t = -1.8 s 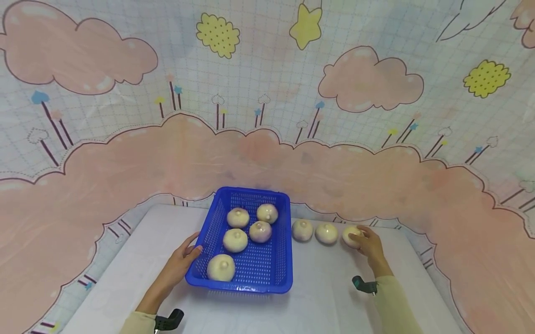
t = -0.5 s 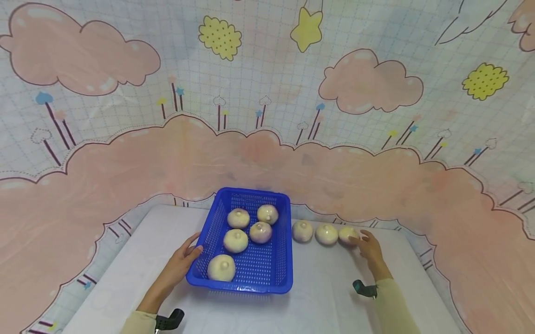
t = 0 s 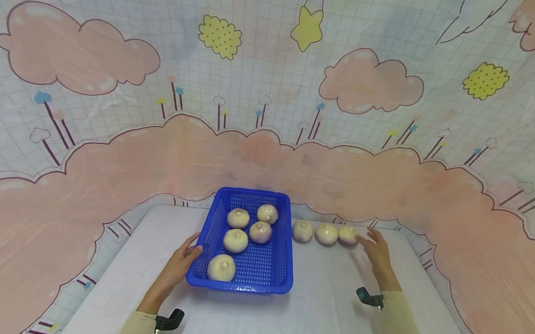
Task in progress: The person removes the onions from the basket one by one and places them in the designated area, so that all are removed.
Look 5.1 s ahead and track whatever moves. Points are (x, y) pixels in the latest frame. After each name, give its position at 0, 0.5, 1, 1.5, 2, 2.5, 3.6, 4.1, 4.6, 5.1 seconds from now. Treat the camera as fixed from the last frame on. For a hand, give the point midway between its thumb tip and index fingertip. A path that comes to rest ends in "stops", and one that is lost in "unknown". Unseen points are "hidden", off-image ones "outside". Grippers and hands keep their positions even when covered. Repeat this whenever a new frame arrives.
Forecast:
right hand: (358, 232) (354, 224) (332, 220) (313, 220) (290, 224) (266, 228) (230, 251) (224, 257) (220, 263) (216, 264)

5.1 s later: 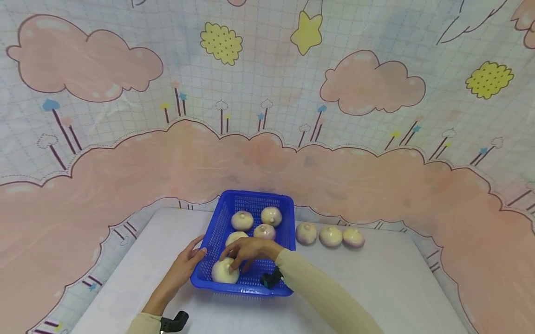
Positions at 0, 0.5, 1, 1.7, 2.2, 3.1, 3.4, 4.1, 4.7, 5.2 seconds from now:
pale white peeled onion: (226, 271) (226, 272) (227, 269) (233, 261) (242, 251) (278, 246) (287, 243) (307, 239) (325, 240) (341, 244)
right hand: (220, 266) (220, 268) (223, 263) (228, 254) (240, 244) (277, 239) (287, 237) (308, 235) (326, 236) (341, 238)

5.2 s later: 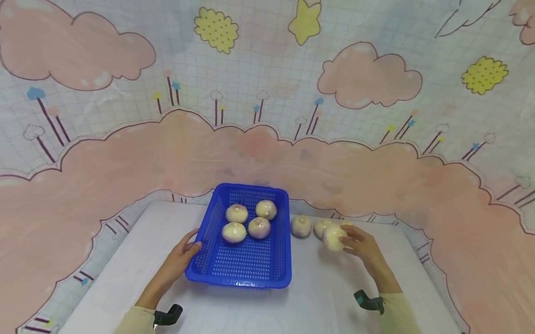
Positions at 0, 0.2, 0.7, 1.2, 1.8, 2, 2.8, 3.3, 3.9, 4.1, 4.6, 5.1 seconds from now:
pale white peeled onion: (335, 238) (342, 237) (351, 244) (363, 245) (371, 243) stops
right hand: (335, 232) (343, 232) (352, 239) (363, 239) (372, 237) (372, 235) (376, 232) (379, 232) (358, 226) (345, 225) (317, 224) (295, 223)

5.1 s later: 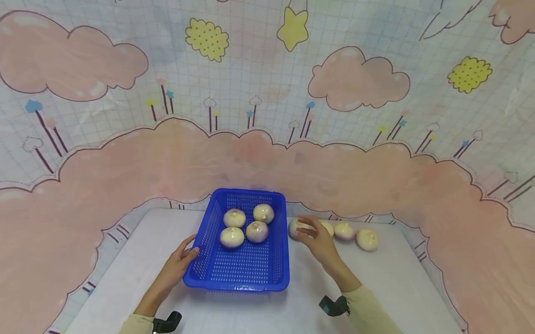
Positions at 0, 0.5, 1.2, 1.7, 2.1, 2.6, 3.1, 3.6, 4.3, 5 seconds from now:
right hand: (291, 225) (267, 224) (239, 226) (228, 227) (225, 229) (222, 232) (220, 238) (219, 243) (217, 237) (223, 228)

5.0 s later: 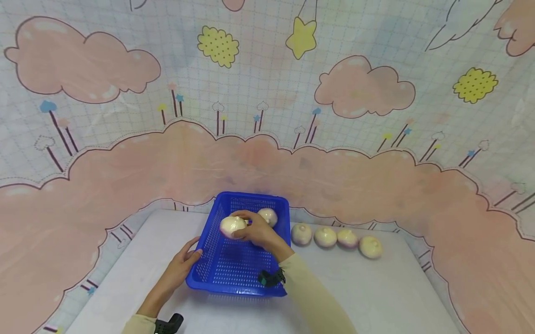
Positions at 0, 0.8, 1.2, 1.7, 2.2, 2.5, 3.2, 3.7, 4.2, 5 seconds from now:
peeled onion with purple base: (233, 227) (248, 234) (259, 236) (273, 239) (290, 242) (299, 244) (311, 246) (303, 251) stops
right hand: (226, 227) (241, 232) (253, 234) (268, 237) (285, 240) (294, 241) (305, 244) (298, 250) stops

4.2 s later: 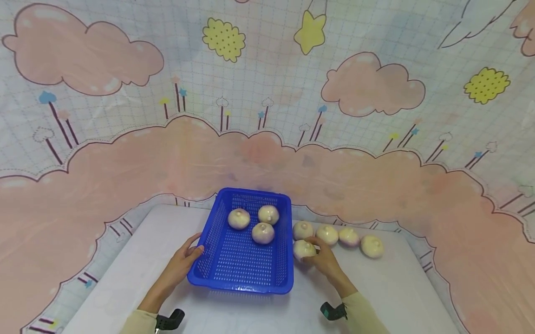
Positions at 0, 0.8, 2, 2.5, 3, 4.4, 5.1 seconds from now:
right hand: (299, 250) (300, 251) (311, 244) (302, 242) (288, 237) (251, 221) (241, 212)

